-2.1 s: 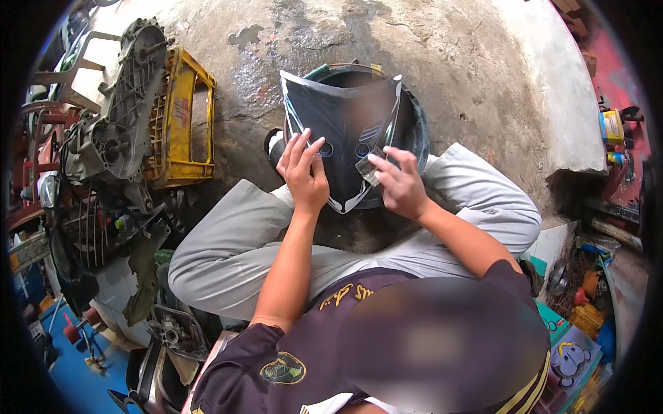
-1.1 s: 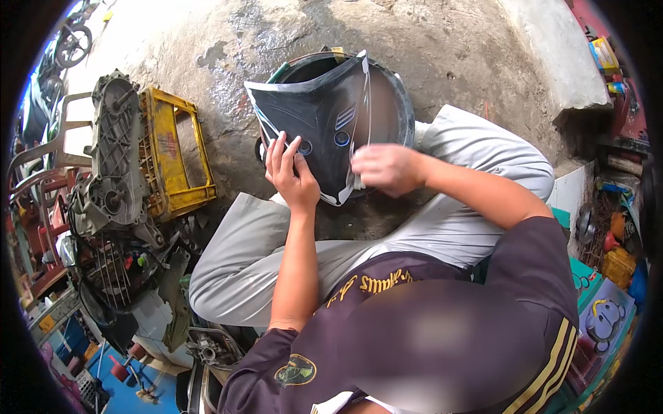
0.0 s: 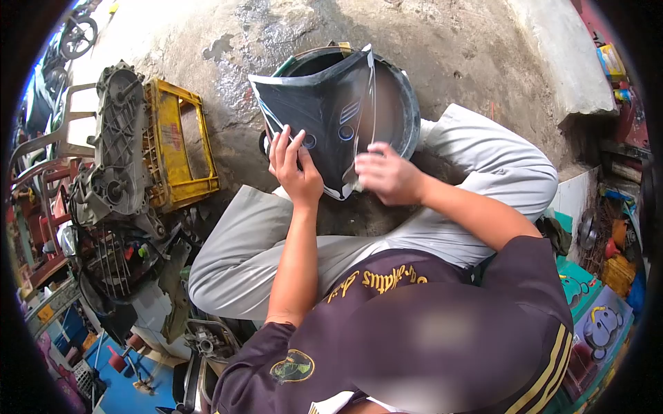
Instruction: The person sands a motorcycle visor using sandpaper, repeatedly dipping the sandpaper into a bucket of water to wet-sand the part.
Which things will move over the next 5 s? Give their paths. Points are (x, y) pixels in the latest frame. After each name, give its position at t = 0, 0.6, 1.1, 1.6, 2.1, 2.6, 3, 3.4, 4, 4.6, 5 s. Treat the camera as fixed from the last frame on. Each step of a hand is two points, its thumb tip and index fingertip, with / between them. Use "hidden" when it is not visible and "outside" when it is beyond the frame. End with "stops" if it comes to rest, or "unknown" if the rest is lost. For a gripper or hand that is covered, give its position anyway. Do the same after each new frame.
folded piece of sandpaper: (357, 182) (359, 144) hidden hidden hidden hidden (356, 148) (355, 161) (353, 145) (355, 166) (376, 136)
right hand: (371, 181)/(365, 181) (373, 146)/(367, 143) (363, 112)/(366, 89) (344, 82)/(369, 53) (343, 90)/(372, 60) (341, 110)/(370, 80) (346, 184)/(356, 148) (353, 194)/(353, 161) (369, 157)/(364, 150) (364, 182)/(359, 172) (419, 159)/(412, 150)

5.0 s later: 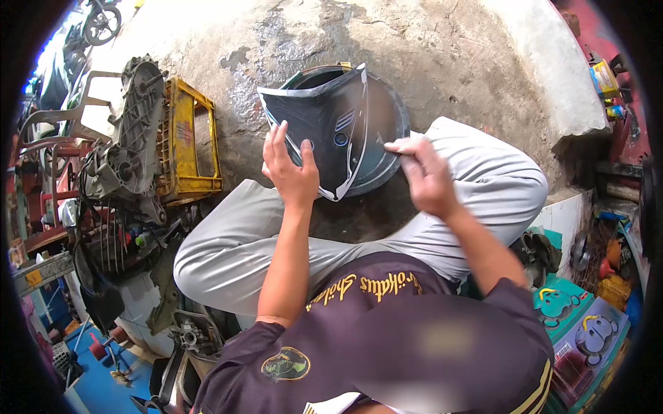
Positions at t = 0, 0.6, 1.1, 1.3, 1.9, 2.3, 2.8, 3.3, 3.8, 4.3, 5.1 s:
folded piece of sandpaper: (366, 141) (407, 76) (414, 79) (401, 47) (358, 65) (349, 78) (349, 74) (355, 66) (356, 64) (353, 65) (344, 84)
left hand: (307, 144)/(284, 123) (325, 150)/(311, 113) (294, 80)/(291, 55) (313, 112)/(319, 75) (322, 129)/(331, 100) stops
right hand: (401, 160)/(395, 151) (420, 76)/(411, 69) (429, 78)/(421, 76) (409, 46)/(402, 47) (377, 71)/(363, 60) (366, 81)/(357, 74) (367, 76)/(360, 68) (373, 70)/(365, 62) (371, 71)/(364, 62) (369, 72)/(363, 63) (367, 84)/(354, 80)

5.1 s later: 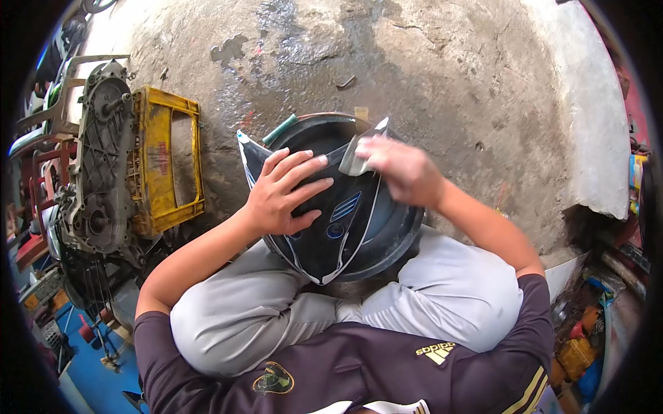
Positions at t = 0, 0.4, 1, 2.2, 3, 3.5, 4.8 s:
black motorcycle visor panel: (316, 198) (320, 208) (323, 173) (346, 188) (332, 199) (331, 187) (350, 187)
folded piece of sandpaper: (353, 158) (438, 113) (533, 224) (346, 208) (351, 197) hidden hidden
left hand: (312, 213)/(331, 182) (315, 207)/(326, 145) (325, 166)/(329, 131) (288, 188)/(313, 162) (255, 165)/(264, 135) (266, 176)/(246, 149) (310, 158)/(312, 166)
right hand: (385, 162)/(368, 160) (454, 122)/(448, 113) (549, 239)/(545, 219) (346, 193)/(334, 191) (345, 189)/(344, 184) (325, 195)/(316, 202) (358, 214)/(363, 210)

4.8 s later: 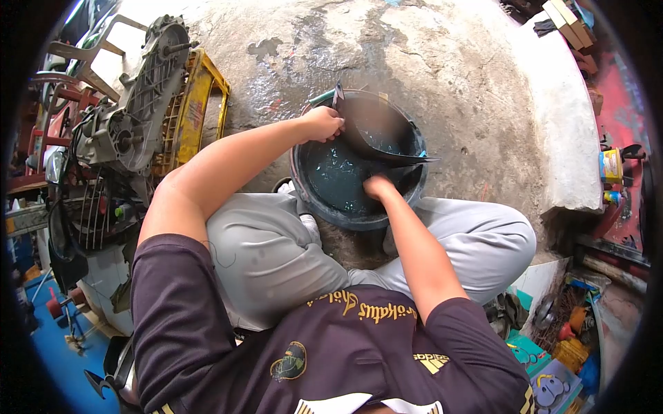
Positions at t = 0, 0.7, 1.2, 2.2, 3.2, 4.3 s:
black motorcycle visor panel: (371, 149) (381, 158) (373, 151) (378, 157) (367, 142) (361, 150)
folded piece of sandpaper: hidden (366, 91) (361, 176) (371, 75) hidden (364, 184)
left hand: (344, 121)/(341, 131) (355, 125)/(351, 137) (355, 127)/(352, 139) (365, 118)/(342, 92) (352, 85)/(330, 83) (342, 83)/(317, 91)
right hand: (367, 188)/(370, 189) (367, 93)/(361, 107) (365, 183)/(374, 188) (372, 81)/(363, 89) (362, 189)/(366, 190) (375, 190)/(377, 191)

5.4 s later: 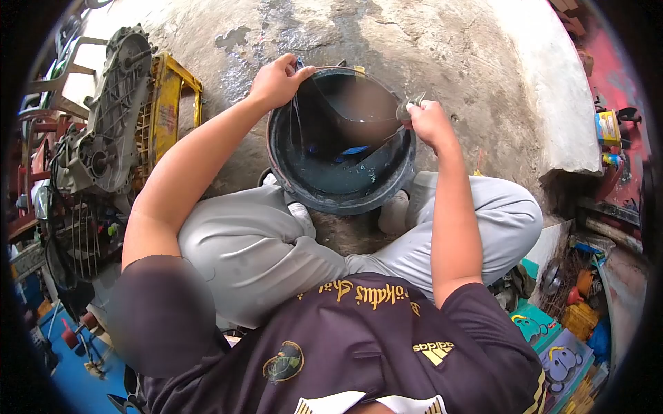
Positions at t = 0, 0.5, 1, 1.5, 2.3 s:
folded piece of sandpaper: (408, 110) (395, 117) (381, 126) (363, 149) (374, 143)
right hand: (405, 107)/(404, 116) (362, 179)/(360, 174) (385, 130)/(385, 139) (373, 164)/(375, 165) (388, 151)/(388, 155)

